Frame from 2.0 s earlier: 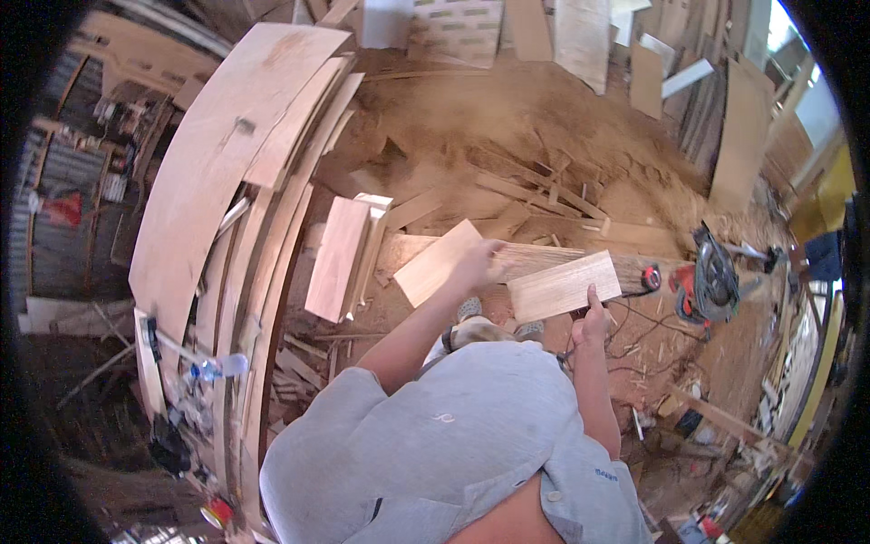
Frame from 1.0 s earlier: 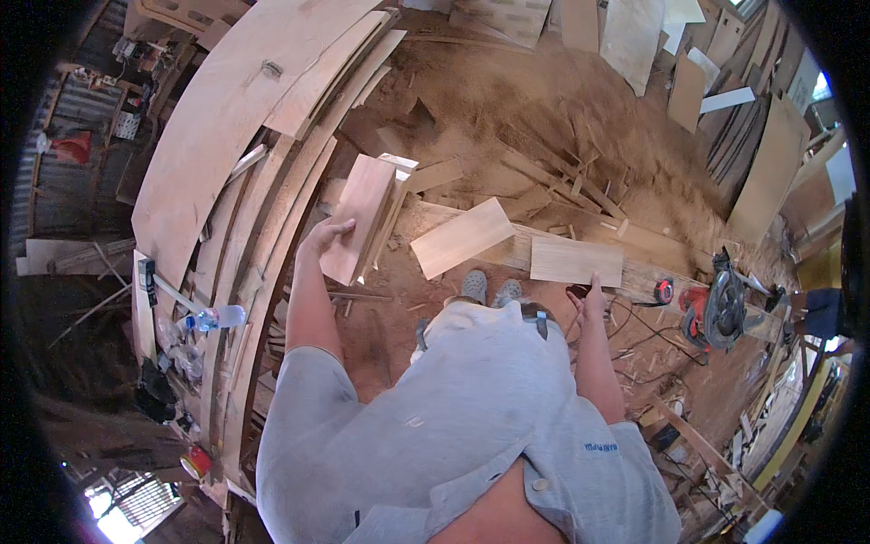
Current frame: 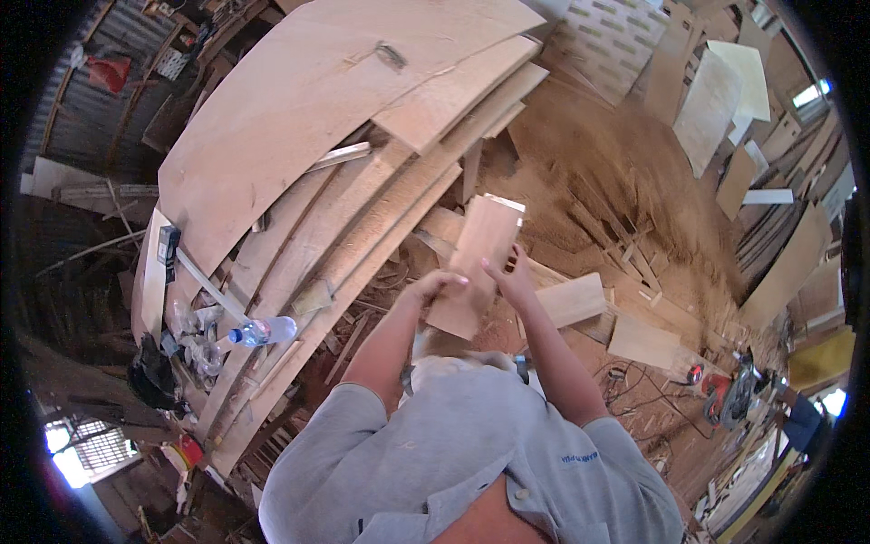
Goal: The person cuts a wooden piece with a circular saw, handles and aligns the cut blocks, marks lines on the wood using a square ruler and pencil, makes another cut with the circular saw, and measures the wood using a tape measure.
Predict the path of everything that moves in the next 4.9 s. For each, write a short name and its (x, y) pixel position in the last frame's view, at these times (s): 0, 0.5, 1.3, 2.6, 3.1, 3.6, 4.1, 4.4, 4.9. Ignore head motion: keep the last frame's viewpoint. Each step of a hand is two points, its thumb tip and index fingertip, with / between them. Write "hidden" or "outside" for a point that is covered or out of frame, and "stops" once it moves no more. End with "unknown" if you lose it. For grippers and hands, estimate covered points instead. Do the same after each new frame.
stack of cut wooden blocks: (476, 267) (417, 234) (293, 176) (307, 194) stops
left hand: (462, 282)/(467, 281) (411, 286)/(390, 248) (315, 196)/(261, 195) (580, 334)/(588, 301) (620, 348)/(639, 314) (630, 351)/(651, 317) (662, 365)/(675, 339) (656, 379)/(665, 357) (660, 397)/(665, 377)
right hand: (482, 265)/(510, 244) (441, 288)/(473, 240) (481, 303)/(504, 274) (642, 374)/(644, 368) (659, 395)/(661, 392) (706, 452)/(707, 451) (731, 405)/(730, 404) (733, 390)/(739, 390) (749, 408)/(756, 411)

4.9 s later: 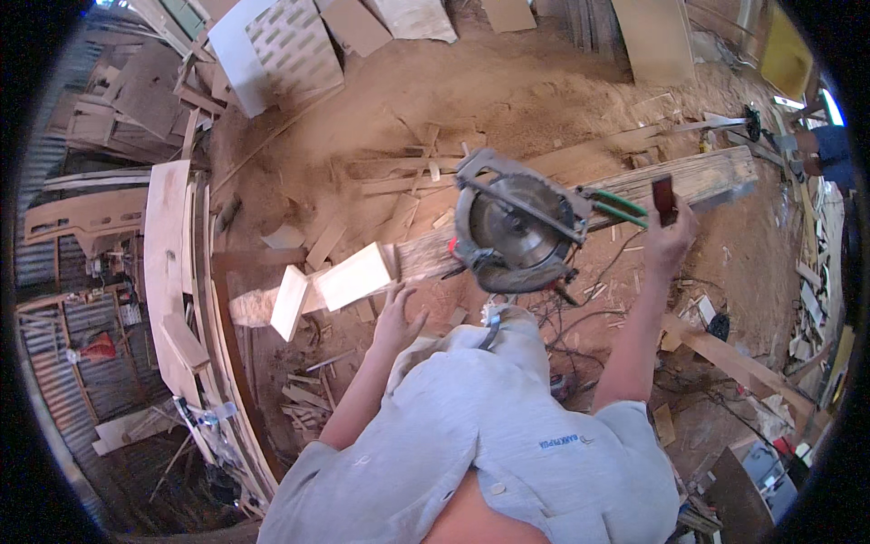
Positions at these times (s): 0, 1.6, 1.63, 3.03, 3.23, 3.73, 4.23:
try square with red handle: (663, 200) (559, 424) (567, 418) (591, 301) (601, 314) (588, 391) (501, 407)
dark green pencil: hidden hidden hidden hidden (580, 260) (582, 368) (489, 407)
left hand: (425, 313)/(413, 289) (478, 385)/(482, 367) (484, 380)/(488, 363) (563, 194)/(565, 187) (584, 264)/(583, 260) (582, 374)/(586, 364) (447, 436)/(465, 427)
right hand: (652, 204)/(674, 197) (547, 422)/(559, 409) (555, 416)/(564, 403) (585, 312)/(588, 308) (592, 320)/(595, 320) (565, 383)/(584, 377) (471, 401)/(472, 389)

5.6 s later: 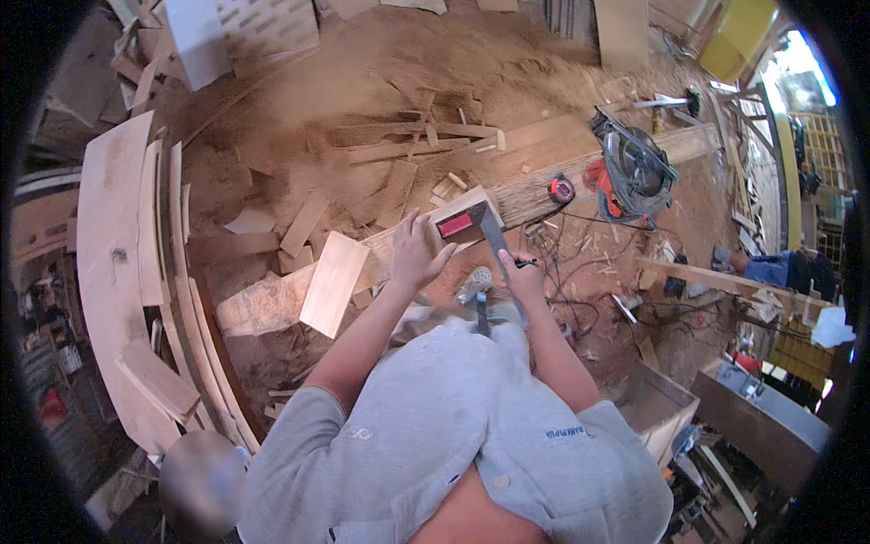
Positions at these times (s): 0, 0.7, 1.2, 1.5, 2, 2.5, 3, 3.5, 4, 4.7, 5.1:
pale wooden board piece: (334, 283) (334, 283) (334, 283) (334, 283) (334, 283) (334, 283) (334, 283) (334, 283) (333, 276) (396, 276) (398, 269)
try square with red handle: (489, 228) (476, 212) (481, 213) (484, 214) (486, 213) (487, 213) (484, 216) (516, 183) (528, 201) (549, 206) (553, 209)
dark green pencil: (526, 262) (524, 262) (542, 224) (525, 219) (505, 204) (505, 195) (534, 250) (546, 253) (564, 272) (577, 285) (578, 286)
left hand: (450, 243)/(426, 217) (452, 205)/(440, 186) (453, 206)/(448, 181) (452, 204)/(449, 179) (456, 203)/(452, 178) (455, 204)/(451, 178) (453, 205)/(449, 181) (450, 204)/(431, 180) (351, 288)/(309, 266) (364, 284)/(380, 233) (357, 270)/(370, 237)
right hand: (501, 253)/(504, 265) (510, 249)/(514, 254) (548, 211)/(534, 208) (521, 210)/(513, 201) (496, 198)/(488, 188) (492, 193)/(488, 190) (518, 243)/(516, 243) (526, 242)/(541, 246) (540, 260)/(556, 264) (551, 269)/(566, 274) (554, 271)/(569, 275)

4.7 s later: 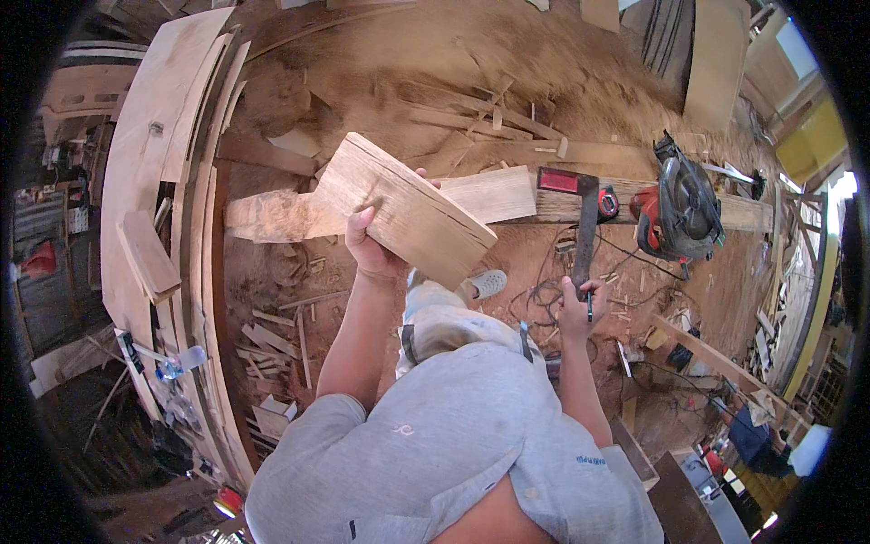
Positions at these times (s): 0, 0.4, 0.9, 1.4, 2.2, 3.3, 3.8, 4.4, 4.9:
pale wooden board piece: (405, 211) (410, 209) (377, 234) (399, 228) (444, 198) (425, 231) (476, 210) (496, 205) (492, 197)
try square with red handle: (589, 214) (592, 218) (591, 221) (586, 222) (589, 223) (594, 229) (589, 228) (544, 198) (513, 180)
dark green pencil: (590, 305) (591, 307) (591, 307) (587, 309) (588, 308) (590, 312) (583, 311) (556, 278) (532, 251)
left hand: (370, 209)/(407, 169) (370, 197)/(397, 173) (384, 204)/(414, 200) (390, 203)/(420, 199) (404, 188)/(411, 184) (441, 194)/(454, 219) (484, 180)/(457, 182) (500, 178)/(485, 155) (488, 165)/(477, 147)
right hand: (570, 279)/(583, 290) (571, 282)/(585, 292) (570, 282)/(584, 293) (567, 286)/(580, 294) (567, 284)/(582, 295) (571, 287)/(585, 297) (566, 288)/(578, 296) (538, 259)/(551, 265) (519, 240)/(532, 241)

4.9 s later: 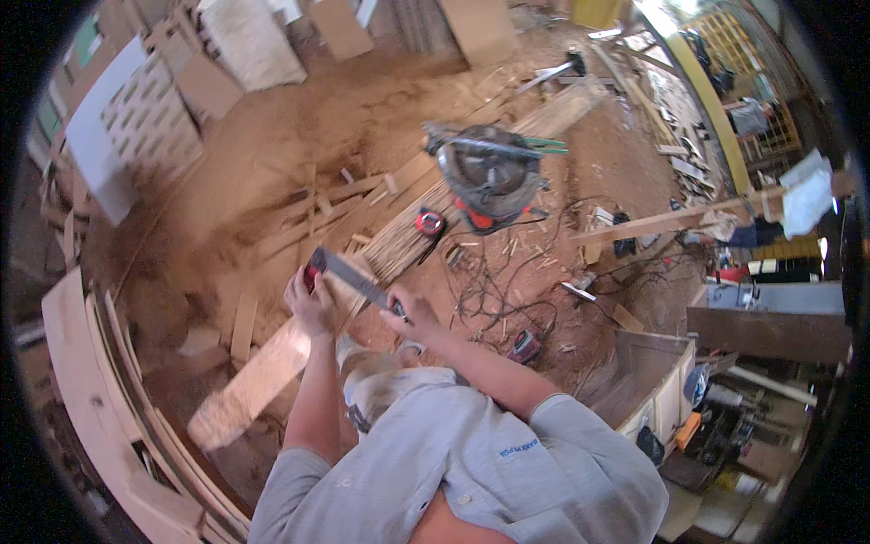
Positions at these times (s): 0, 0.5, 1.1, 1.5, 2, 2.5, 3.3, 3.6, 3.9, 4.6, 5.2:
dark green pencil: (400, 311) (398, 310) (398, 300) (386, 292) (406, 303) (403, 300) (407, 300) (406, 299) (400, 297) (454, 498) (427, 516)
right hand: (383, 312)/(394, 304) (379, 310)/(392, 303) (384, 298)/(397, 291) (374, 294)/(383, 277) (392, 298)/(392, 289) (389, 292)/(390, 282) (396, 294)/(394, 286) (392, 294)/(390, 286) (387, 293)/(387, 285) outside/(444, 537) outside

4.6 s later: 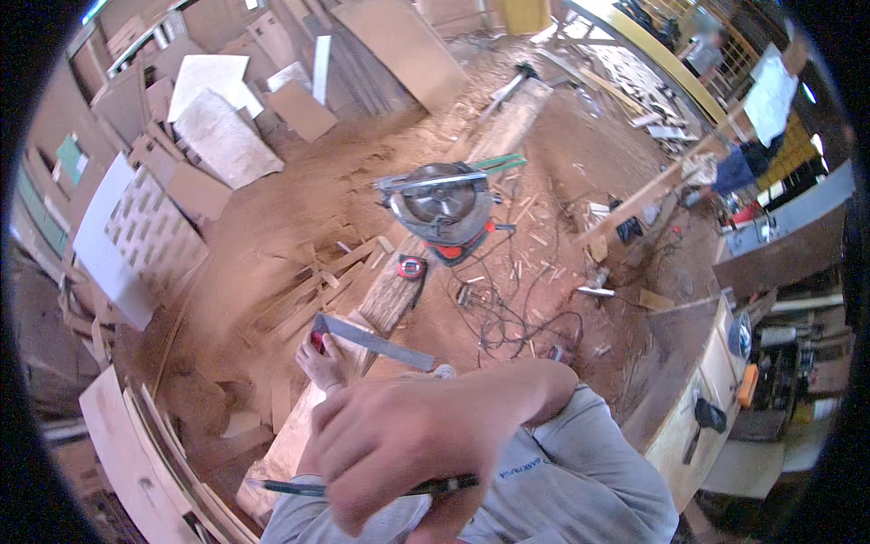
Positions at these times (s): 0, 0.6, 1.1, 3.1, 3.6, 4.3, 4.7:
dark green pencil: (364, 487) (324, 492) (328, 508) (371, 318) (353, 317) (334, 305) (403, 333)
right hand: outside/(365, 527) outside/(327, 528) outside/(334, 541) (368, 320)/(361, 312) (349, 321)/(342, 312) (330, 313)/(330, 309) (394, 336)/(390, 333)

